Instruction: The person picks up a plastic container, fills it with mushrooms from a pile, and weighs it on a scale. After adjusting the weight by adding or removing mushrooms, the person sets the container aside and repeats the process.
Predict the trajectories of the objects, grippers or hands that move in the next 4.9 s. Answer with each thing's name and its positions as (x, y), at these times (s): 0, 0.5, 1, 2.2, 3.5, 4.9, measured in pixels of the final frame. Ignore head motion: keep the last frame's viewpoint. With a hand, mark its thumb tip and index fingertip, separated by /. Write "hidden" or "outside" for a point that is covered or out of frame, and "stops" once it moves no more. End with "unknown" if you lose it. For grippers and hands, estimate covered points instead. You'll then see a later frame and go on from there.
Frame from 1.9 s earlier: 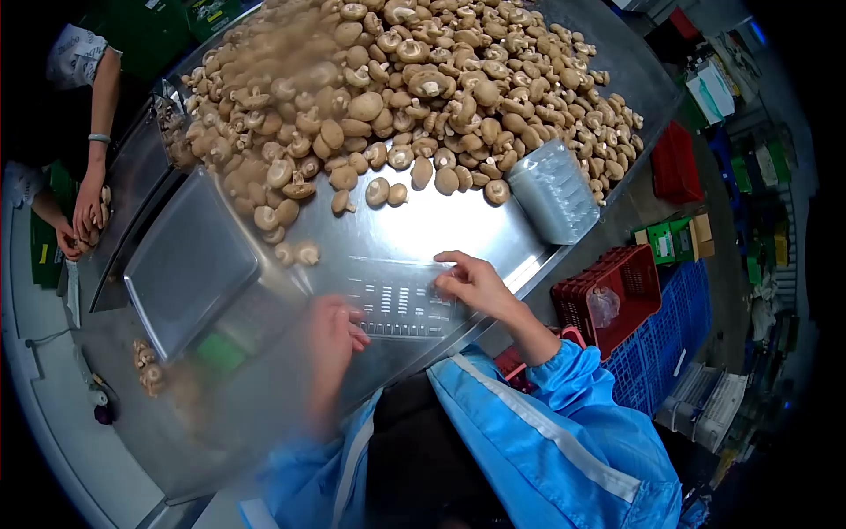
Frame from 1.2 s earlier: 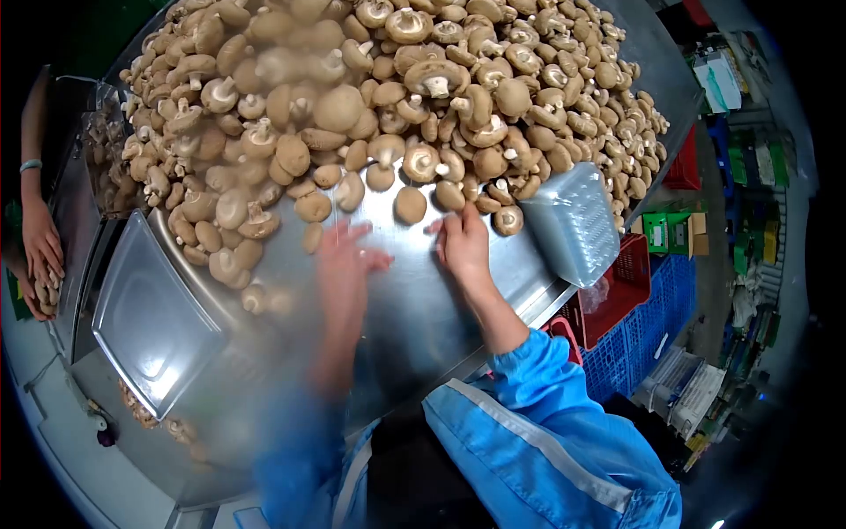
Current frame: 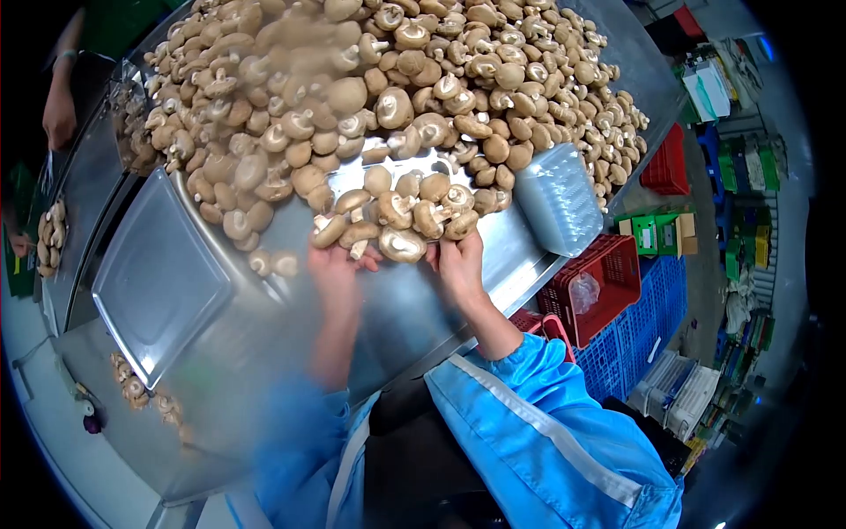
clear plastic container: (394, 225) (251, 301) (173, 311) (160, 316) stops
left hand: (342, 233)/(340, 217) (207, 325)/(209, 304) (160, 333)/(159, 317) (126, 319)/(122, 294) (152, 373)/(131, 362) (294, 389)/(272, 374)
right hand: (439, 227)/(433, 226) (294, 319)/(284, 258) (184, 326)/(190, 257) (191, 343)/(155, 288) (164, 426)/(151, 425) outside

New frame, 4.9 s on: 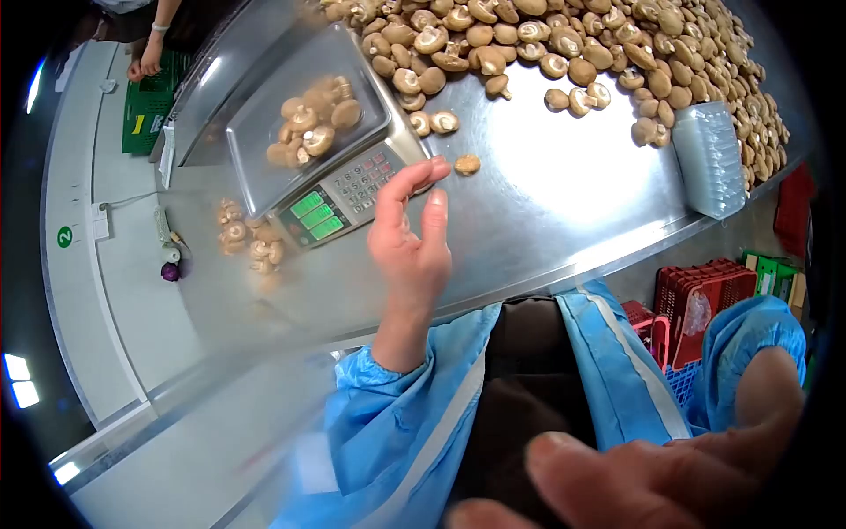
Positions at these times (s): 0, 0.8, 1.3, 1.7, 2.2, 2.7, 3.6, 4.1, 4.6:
clear plastic container: hidden hidden hidden hidden hidden hidden (569, 179) (504, 53) (516, 69)
left hand: (432, 196)/(418, 165) (460, 201)/(457, 174) (484, 210)/(484, 186) (537, 225)/(541, 210) (571, 253)/(575, 242) (566, 261)/(571, 252) (536, 188)/(535, 180) (467, 71)/(466, 65) (480, 86)/(472, 70)
right hand: (475, 381)/(437, 363) (541, 358)/(513, 333) (701, 147)/(715, 111) (706, 183)/(742, 155) (703, 182)/(741, 155) (706, 194)/(736, 167) (616, 179)/(615, 157) (547, 48)/(541, 47) (575, 60)/(561, 57)

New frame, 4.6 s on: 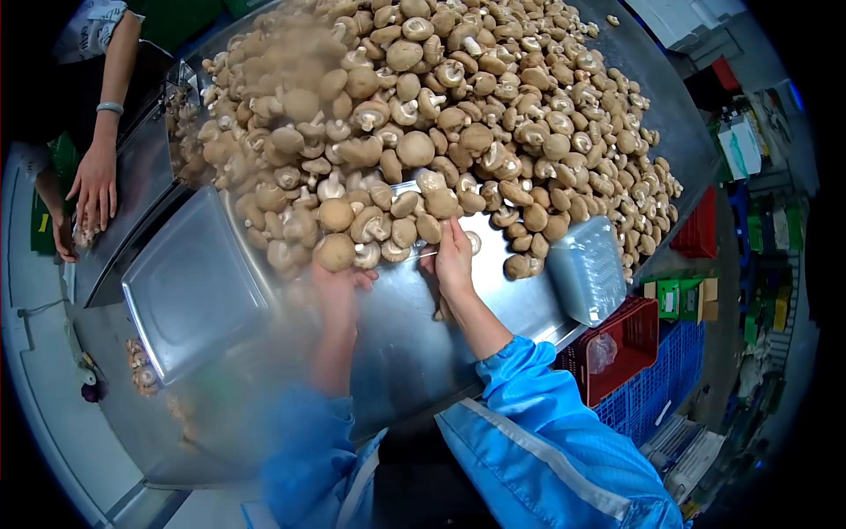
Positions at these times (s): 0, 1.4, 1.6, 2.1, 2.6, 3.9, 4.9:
clear plastic container: (386, 227) (204, 313) (202, 312) stops
brown mushroom with white underside: hidden (199, 289) (206, 281) (196, 265) (339, 241) hidden hidden
left hand: (349, 259)/(342, 238) (188, 359)/(173, 329) (187, 362)/(170, 332) (147, 326)/(134, 304) (141, 353)/(133, 340) (134, 345)/(135, 322) (166, 327)/(152, 304)
right hand: (445, 218)/(431, 211) (231, 315)/(186, 270) (233, 305)/(198, 279) (228, 295)/(192, 273) (352, 262)/(348, 227) (271, 278)/(273, 249) (214, 317)/(207, 278)

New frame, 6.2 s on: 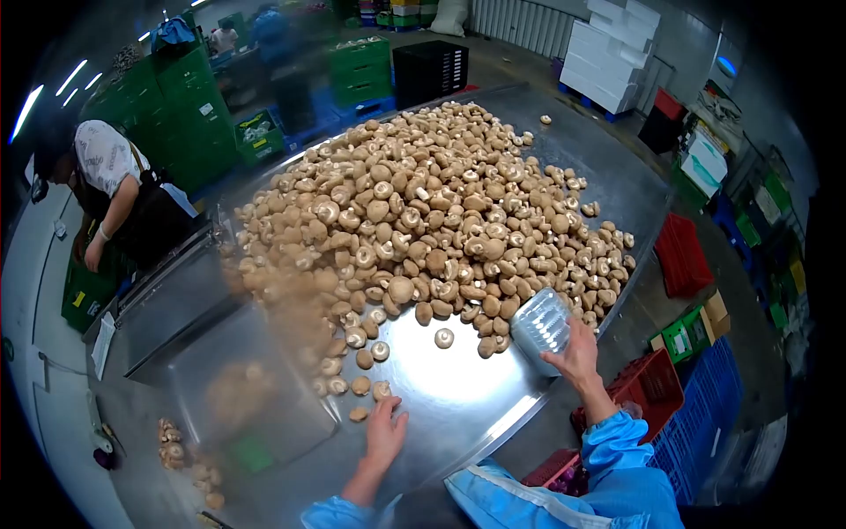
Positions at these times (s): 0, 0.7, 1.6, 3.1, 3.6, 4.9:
clear plastic container: hidden hidden (431, 430) (353, 341) (370, 362) (253, 393)
left hand: (406, 416)/(398, 402) (428, 439)/(424, 423) (390, 437)/(392, 433) (333, 352)/(327, 344) (355, 380)/(340, 361) (239, 429)/(220, 404)
right hand: (546, 355)/(570, 319) (548, 358)/(569, 324) (448, 415)/(438, 403) (388, 316)/(381, 320) (412, 336)/(402, 334) (245, 415)/(228, 389)

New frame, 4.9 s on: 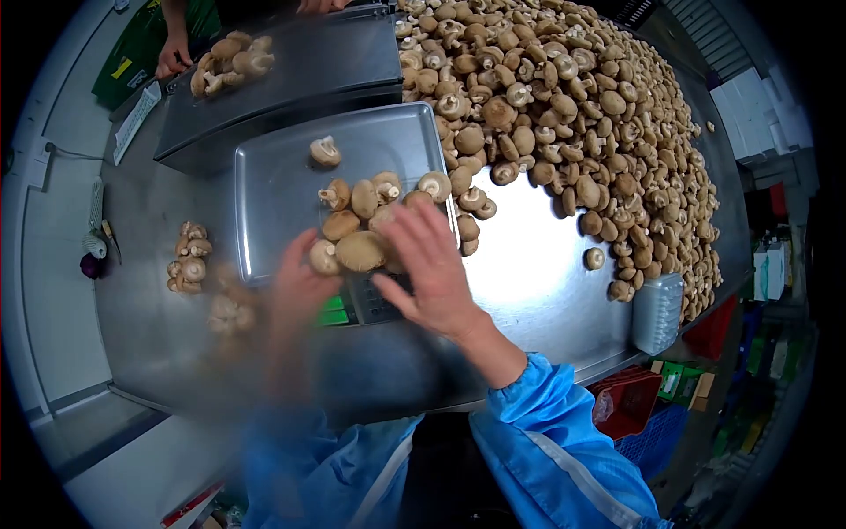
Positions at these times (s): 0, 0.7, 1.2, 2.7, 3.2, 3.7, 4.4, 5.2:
round brown mushroom: (324, 257) (305, 277) (323, 295) hidden (517, 291) stops
small brown mushroom: (324, 152) (324, 152) (324, 152) (298, 166) (388, 267) (463, 348) (547, 255) (547, 242)
brown mushroom with white underside: (434, 186) (434, 186) (434, 186) (434, 186) (494, 180) (465, 329) (553, 273) (557, 293)
left hand: (335, 276)/(313, 230) (322, 289)/(304, 257) (347, 315)/(320, 272) (277, 177)/(279, 166) (275, 304)/(287, 285) (445, 341)/(444, 334) (423, 280)/(425, 267) (428, 319)/(434, 308)
right hand: (387, 271)/(386, 224) (392, 236)/(386, 219) (408, 278)/(407, 242) (476, 219)/(465, 179) (484, 198)/(500, 167) (457, 361)/(457, 309) (549, 279)/(570, 246) (654, 344)/(679, 326)

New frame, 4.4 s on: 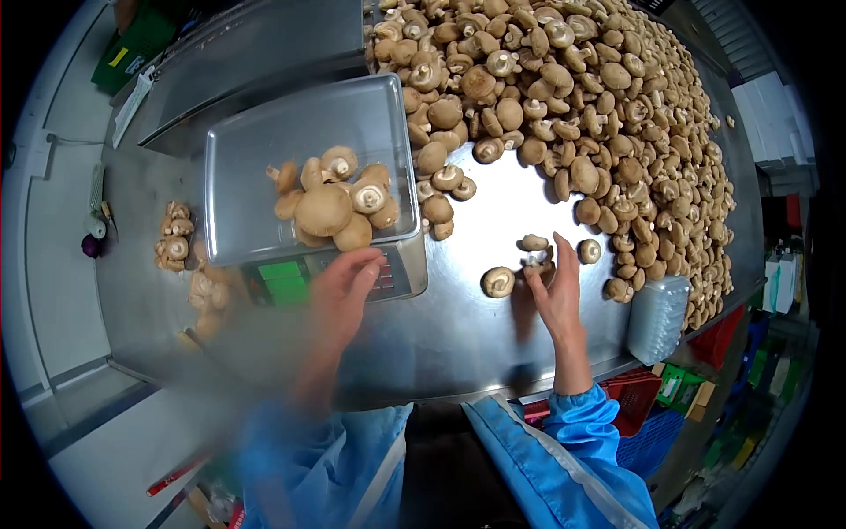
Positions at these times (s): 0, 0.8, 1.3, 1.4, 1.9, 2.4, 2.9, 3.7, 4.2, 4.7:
clear plastic container: hidden hidden hidden hidden hidden hidden (546, 359) (576, 198) (570, 203) (538, 221)
round brown mushroom: (497, 282) (497, 282) (497, 282) (497, 282) (535, 259) (565, 241) (565, 241) hidden hidden hidden
brown mushroom with white underside: (538, 264) (543, 287) (543, 287) (543, 287) (543, 287) (543, 287) (543, 287) hidden hidden hidden
left hand: (374, 267)/(378, 252) (381, 308)/(388, 297) (429, 332)/(436, 321) (447, 336)/(453, 327) (536, 273)/(524, 252) (489, 315)/(486, 298) (526, 330)/(522, 327) (541, 190)/(537, 182) (528, 202)/(532, 184) (481, 241)/(478, 202)
right hand: (532, 271)/(558, 236) (651, 354)/(680, 336) (643, 349)/(683, 327) (643, 349)/(683, 327) (643, 348)/(685, 326) (655, 356)/(687, 338) (579, 362)/(574, 341) (600, 229)/(599, 213) (599, 228)/(596, 219) (576, 257)/(584, 234)

